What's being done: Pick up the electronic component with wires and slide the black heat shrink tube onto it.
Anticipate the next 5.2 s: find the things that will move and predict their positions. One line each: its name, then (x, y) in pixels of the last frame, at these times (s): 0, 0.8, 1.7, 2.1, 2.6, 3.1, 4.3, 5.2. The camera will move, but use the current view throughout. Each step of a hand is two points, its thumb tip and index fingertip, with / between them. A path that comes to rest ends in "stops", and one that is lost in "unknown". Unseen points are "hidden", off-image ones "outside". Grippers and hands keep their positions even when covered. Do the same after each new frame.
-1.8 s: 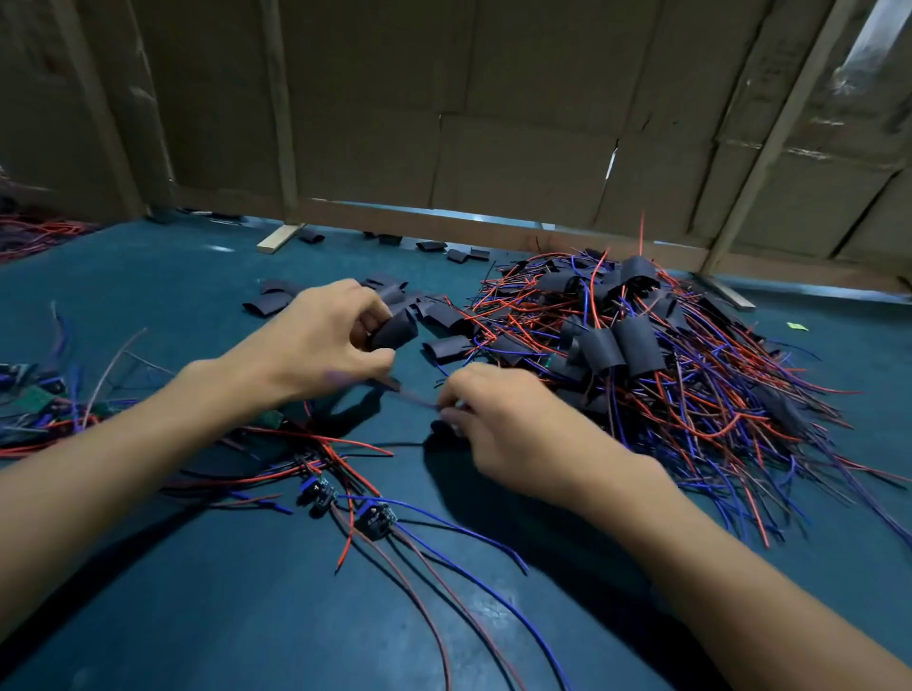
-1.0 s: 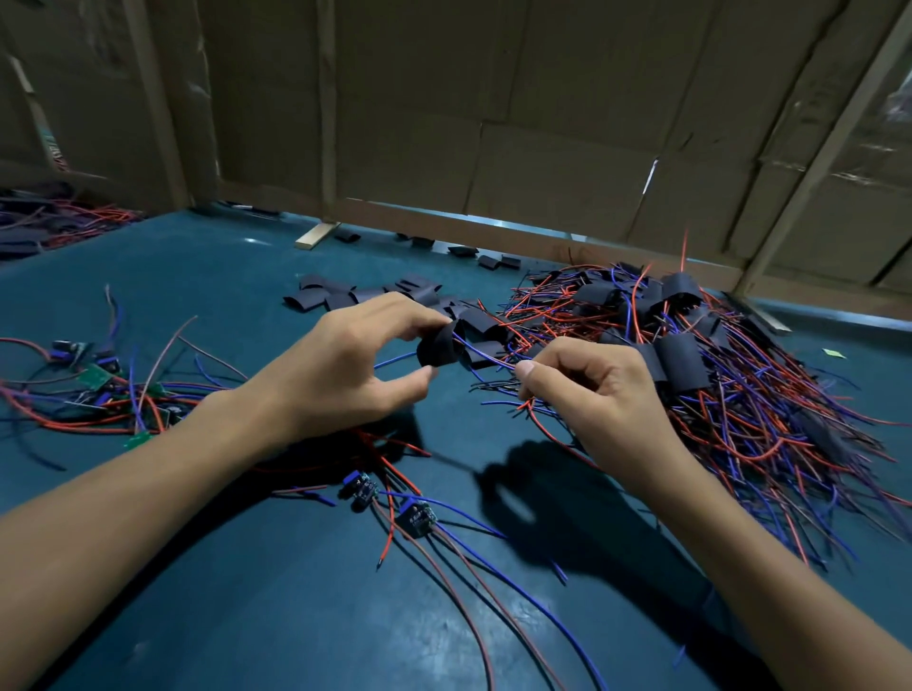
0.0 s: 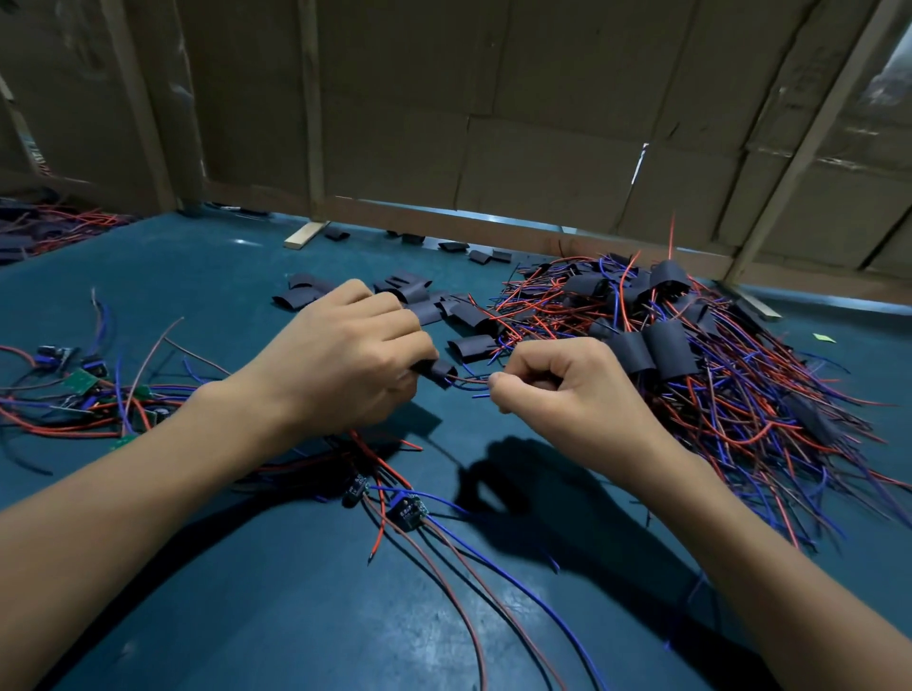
black heat shrink tube: (435, 370) (370, 311) (441, 353) (450, 359) (640, 231) (798, 357) stops
small circuit board with wires: (492, 383) (498, 378) (482, 342) (474, 352) (639, 234) hidden hidden hidden
black heat shrink tube: hidden hidden hidden hidden hidden hidden (379, 342) (412, 343)
small circuit board with wires: (408, 511) (408, 511) (408, 511) (408, 511) (408, 511) (408, 511) (485, 434) (537, 387)
small circuit board with wires: (352, 490) (352, 490) (352, 490) (352, 490) (352, 490) (352, 490) (443, 437) (509, 406)
left hand: (415, 364)/(421, 356) (373, 312)/(380, 299) (430, 373)/(441, 324) (440, 374)/(451, 333) (425, 317)/(432, 269) (405, 323)/(392, 318) (395, 340)/(397, 316) (443, 361)/(422, 342)
right hand: (495, 381)/(517, 408) (499, 377)/(510, 393) (502, 358)/(500, 343) (490, 368)/(485, 354) (662, 239)/(669, 247) (690, 263)/(701, 254) (482, 437)/(480, 433) (526, 375)/(528, 387)

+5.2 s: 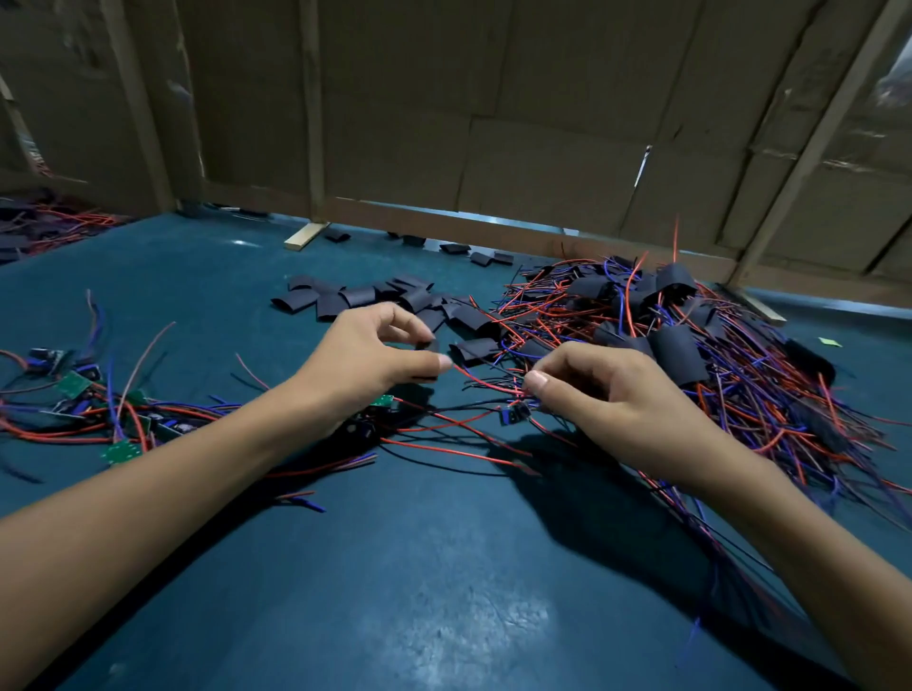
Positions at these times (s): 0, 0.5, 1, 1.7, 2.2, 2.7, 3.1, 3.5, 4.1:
black heat shrink tube: (413, 346) (460, 333) (486, 362) (390, 287) (445, 299) (493, 356) (445, 322) (497, 368) (670, 298)
small circuit board with wires: (542, 392) (567, 366) (551, 384) (529, 373) (531, 357) (523, 356) (539, 348) (515, 368) (672, 301)
left hand: (445, 365)/(424, 345) (459, 362)/(466, 279) (486, 377)/(509, 337) (374, 280)/(395, 271) (405, 269)/(439, 270) (476, 350)/(526, 306) (446, 330)/(472, 267) (497, 376)/(537, 302) (380, 382)/(384, 385)
right hand: (530, 380)/(532, 392) (551, 346)/(535, 352) (535, 377)/(533, 397) (543, 388)/(548, 397) (532, 360)/(521, 317) (533, 362)/(512, 368) (555, 343)/(550, 352) (522, 374)/(519, 361) (690, 314)/(680, 302)

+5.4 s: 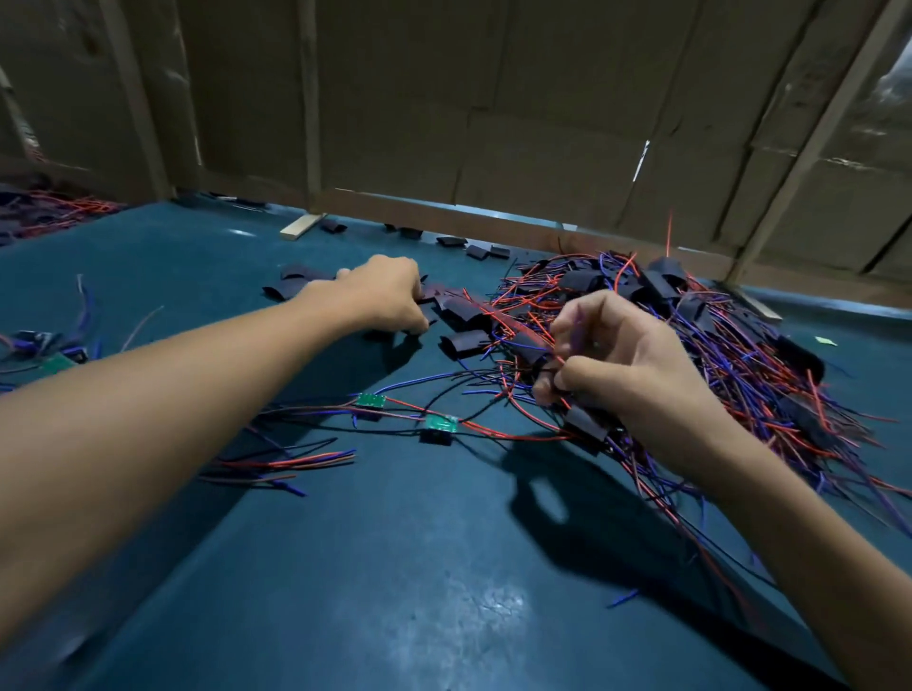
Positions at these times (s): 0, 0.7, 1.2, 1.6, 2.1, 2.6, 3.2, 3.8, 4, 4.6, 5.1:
black heat shrink tube: (425, 292) (493, 352) (436, 317) (418, 289) (441, 314) (462, 334) (454, 316) (464, 341) (483, 371) (454, 343) (473, 350)
small circuit board with wires: (570, 356) (576, 342) (582, 351) (590, 412) (618, 399) (611, 379) (598, 378) (590, 383) (569, 387) (532, 351) (515, 354)
left hand: (420, 331)/(413, 311) (501, 393)/(516, 360) (432, 350)/(448, 311) (434, 320)/(425, 279) (443, 346)/(443, 298) (460, 365)/(470, 310) (462, 346)/(459, 284) (451, 362)/(480, 308) (462, 367)/(486, 348) (430, 352)/(460, 313) (454, 361)/(483, 309)
right hand: (550, 377)/(557, 334) (544, 364)/(546, 301) (558, 344)/(541, 337) (552, 452)/(520, 386) (577, 342)/(534, 350) (588, 292)/(571, 291) (555, 349)/(548, 356) (547, 364)/(545, 375) (513, 370)/(519, 382) (528, 378)/(522, 366) (518, 365)/(517, 346)

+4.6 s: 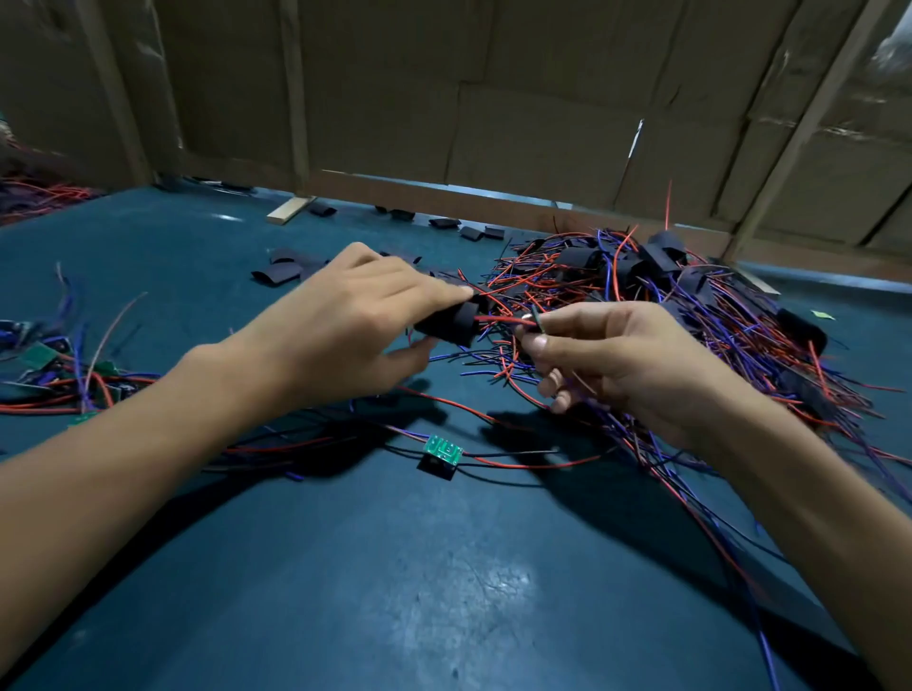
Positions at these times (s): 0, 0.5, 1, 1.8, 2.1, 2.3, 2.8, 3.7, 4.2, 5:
black heat shrink tube: (450, 322) (470, 328) (463, 332) (473, 339) (587, 245) (656, 250) hidden hidden hidden hidden
small circuit board with wires: (534, 322) (515, 323) (516, 326) (488, 336) (591, 248) (656, 253) hidden hidden hidden hidden
black heat shrink tube: (360, 309) (360, 309) (360, 309) (360, 309) (360, 309) (360, 309) hidden hidden (364, 349) (476, 321)
small circuit board with wires: (442, 454) (442, 454) (442, 454) (442, 454) (442, 454) (445, 451) (440, 235) (600, 398) (592, 430) (605, 419)
left hand: (426, 331)/(456, 290) (451, 340)/(480, 285) (452, 353)/(468, 300) (458, 356)/(486, 297) (496, 371)/(500, 258) (452, 482)/(462, 439) (433, 222)/(455, 251) (440, 291)/(448, 274) (374, 383)/(410, 345) (472, 335)/(473, 311)
right hand: (528, 355)/(521, 344) (518, 342)/(516, 323) (522, 347)/(540, 331) (487, 356)/(500, 338) (605, 245)/(616, 244) (671, 263)/(678, 252) (599, 273)/(589, 281) (644, 238)/(611, 263) (545, 294)/(519, 320) (532, 304)/(521, 324)

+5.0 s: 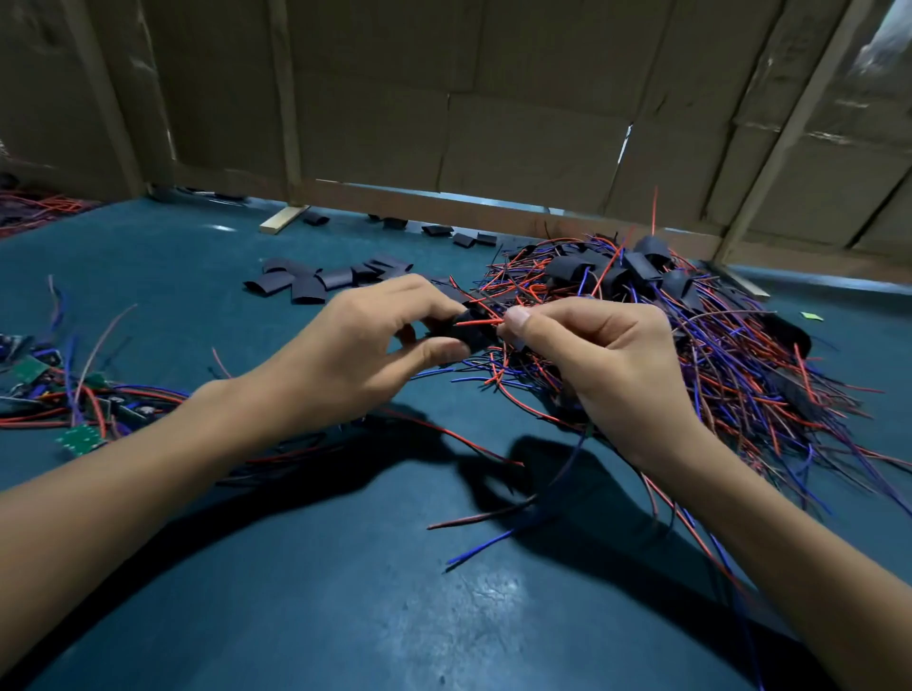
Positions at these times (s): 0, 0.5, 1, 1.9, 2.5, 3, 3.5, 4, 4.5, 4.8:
black heat shrink tube: (465, 329) (462, 343) (379, 267) (459, 319) (460, 325) (560, 235) (600, 272) stops
small circuit board with wires: (589, 425) (587, 440) (536, 374) (508, 313) (500, 316) (564, 238) hidden hidden hidden hidden
small circuit board with wires: (350, 410) (350, 410) (350, 410) (350, 410) (350, 410) (350, 410) (374, 324) (500, 373) (519, 393) (507, 350)
left hand: (461, 342)/(462, 319) (464, 347)/(469, 317) (373, 262)/(375, 259) (461, 325)/(459, 284) (480, 324)/(489, 281) (438, 331)/(456, 264) (419, 316)/(421, 310) (495, 353)/(526, 382) (514, 374)/(519, 398) (497, 341)/(519, 356)
right hand: (519, 312)/(508, 332) (497, 351)/(501, 378) (510, 355)/(508, 359) (531, 326)/(530, 309) (521, 326)/(515, 313) (606, 253)/(604, 245) (645, 250)/(657, 229) (506, 310)/(482, 329) (511, 354)/(498, 383) (515, 379)/(486, 364)

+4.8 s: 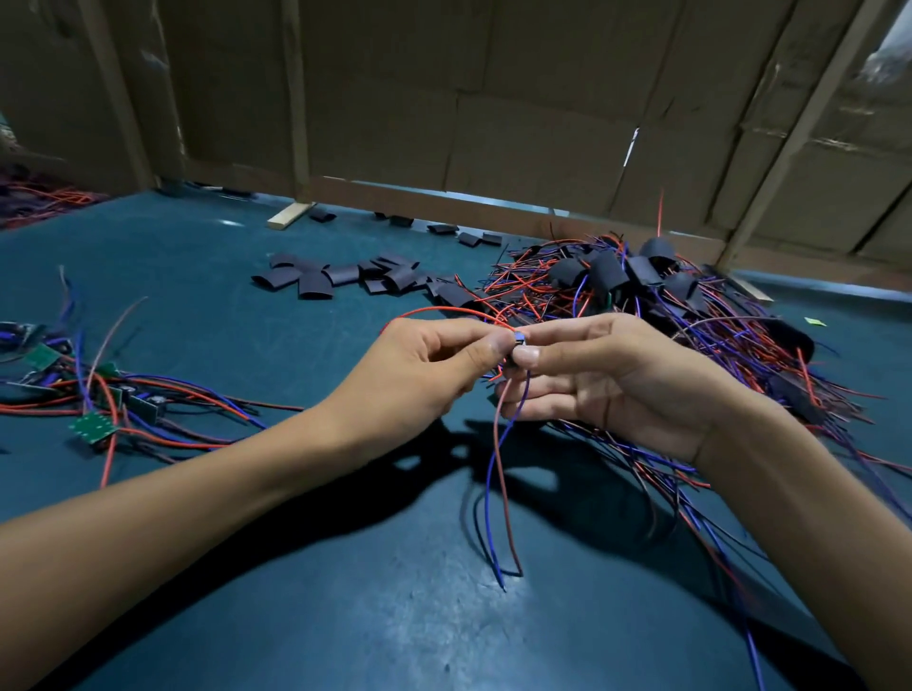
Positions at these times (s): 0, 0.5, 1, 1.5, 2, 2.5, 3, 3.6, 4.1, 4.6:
black heat shrink tube: (453, 295) (453, 294) (451, 298) (441, 299) (456, 326) (462, 329) (463, 324) (479, 339) (646, 218) (649, 263)
small circuit board with wires: (513, 346) (560, 380) (602, 385) (617, 349) (619, 347) (553, 338) (510, 321) (503, 336) (650, 220) (649, 266)
bunch of wired circuit boards: (100, 395) (100, 395) (100, 395) (100, 395) (100, 395) (100, 395) (100, 395) (100, 395) (100, 395) (200, 425)
left hand: (502, 338)/(524, 354) (457, 331)/(447, 304) (449, 326)/(428, 313) (436, 329)/(449, 306) (450, 350)/(457, 334) (456, 337)/(457, 323) (449, 340)/(452, 302) (463, 354)/(477, 316) (372, 327)/(341, 286) (317, 359)/(274, 357)
right hand: (521, 376)/(491, 360) (567, 375)/(547, 379) (558, 276)/(553, 320) (608, 240)/(592, 278) (619, 229)/(605, 275) (501, 335)/(511, 339) (540, 323)/(523, 320) (506, 333)/(537, 320) (661, 229)/(683, 196) (663, 281)/(678, 273)

